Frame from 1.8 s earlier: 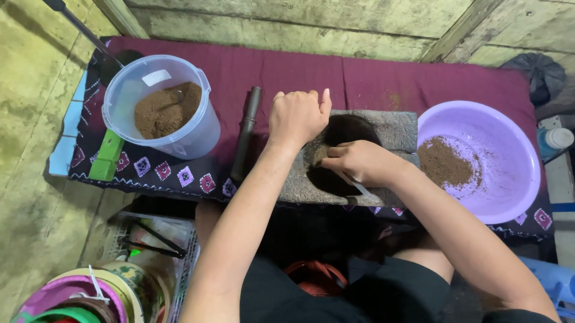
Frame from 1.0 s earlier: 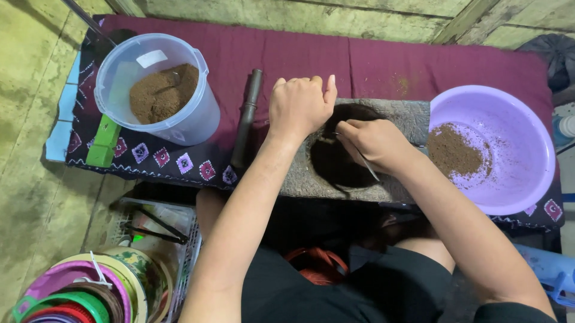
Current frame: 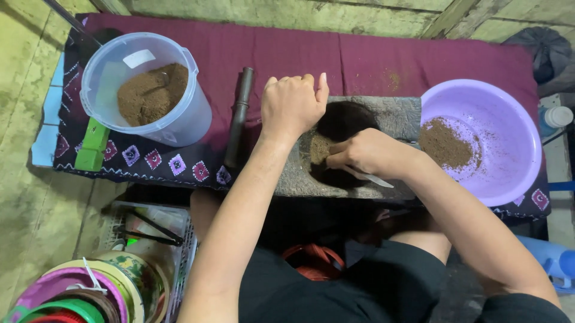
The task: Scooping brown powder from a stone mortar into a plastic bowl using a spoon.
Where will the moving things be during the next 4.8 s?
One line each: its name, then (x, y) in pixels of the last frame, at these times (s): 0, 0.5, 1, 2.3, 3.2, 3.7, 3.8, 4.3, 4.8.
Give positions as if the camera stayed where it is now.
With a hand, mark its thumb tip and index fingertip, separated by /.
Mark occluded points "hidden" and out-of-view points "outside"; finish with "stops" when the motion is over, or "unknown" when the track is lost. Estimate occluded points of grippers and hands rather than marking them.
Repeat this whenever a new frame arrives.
metal spoon: (361, 175) (353, 174) (362, 174) (352, 147) (366, 162) (365, 165) (362, 170) (355, 173) (354, 169)
right hand: (335, 165)/(336, 168) (344, 149)/(345, 145) (347, 150)/(351, 143) (366, 151)/(365, 147) (377, 160)/(373, 162) (378, 158)/(375, 163) (377, 160)/(373, 166) (366, 169)/(359, 175) (360, 162)/(357, 163)

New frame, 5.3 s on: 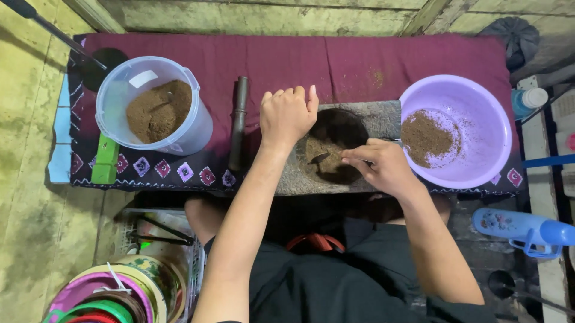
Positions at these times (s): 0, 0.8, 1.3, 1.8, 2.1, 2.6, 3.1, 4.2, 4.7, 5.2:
metal spoon: (344, 159) (354, 165) (405, 147) (477, 140) (386, 145) (358, 155) (356, 143) (345, 159) (342, 162) (335, 151)
right hand: (347, 158)/(341, 157) (363, 155)/(359, 164) (424, 138)/(419, 139) (483, 145)/(482, 142) (386, 155)/(384, 146) (362, 163)/(359, 161) (364, 156)/(360, 150) (359, 169)/(351, 160) (354, 169)/(346, 161) (345, 161)/(335, 153)

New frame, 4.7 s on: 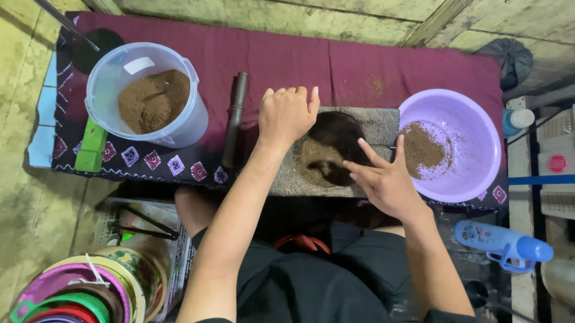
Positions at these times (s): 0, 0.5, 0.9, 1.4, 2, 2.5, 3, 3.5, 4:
metal spoon: (340, 167) (334, 155) (352, 149) (358, 158) (354, 165) (352, 174) (343, 174) (335, 169) (413, 155)
right hand: (351, 175)/(344, 166) (343, 166)/(333, 158) (364, 162)/(354, 152) (366, 168)/(358, 158) (362, 174)/(367, 183) (362, 177)/(361, 181) (349, 178)/(344, 178) (348, 165)/(340, 170) (431, 151)/(425, 154)

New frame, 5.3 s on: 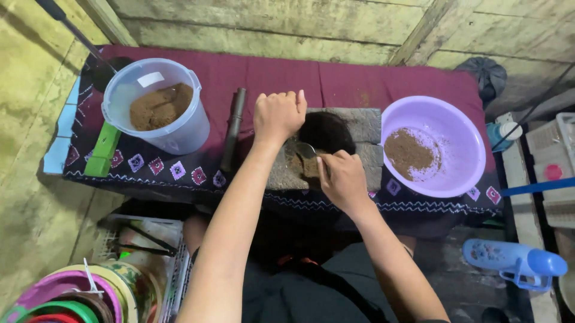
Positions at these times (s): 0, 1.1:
metal spoon: (314, 153) (326, 132)
right hand: (318, 159)/(318, 159) (328, 140)/(327, 137)

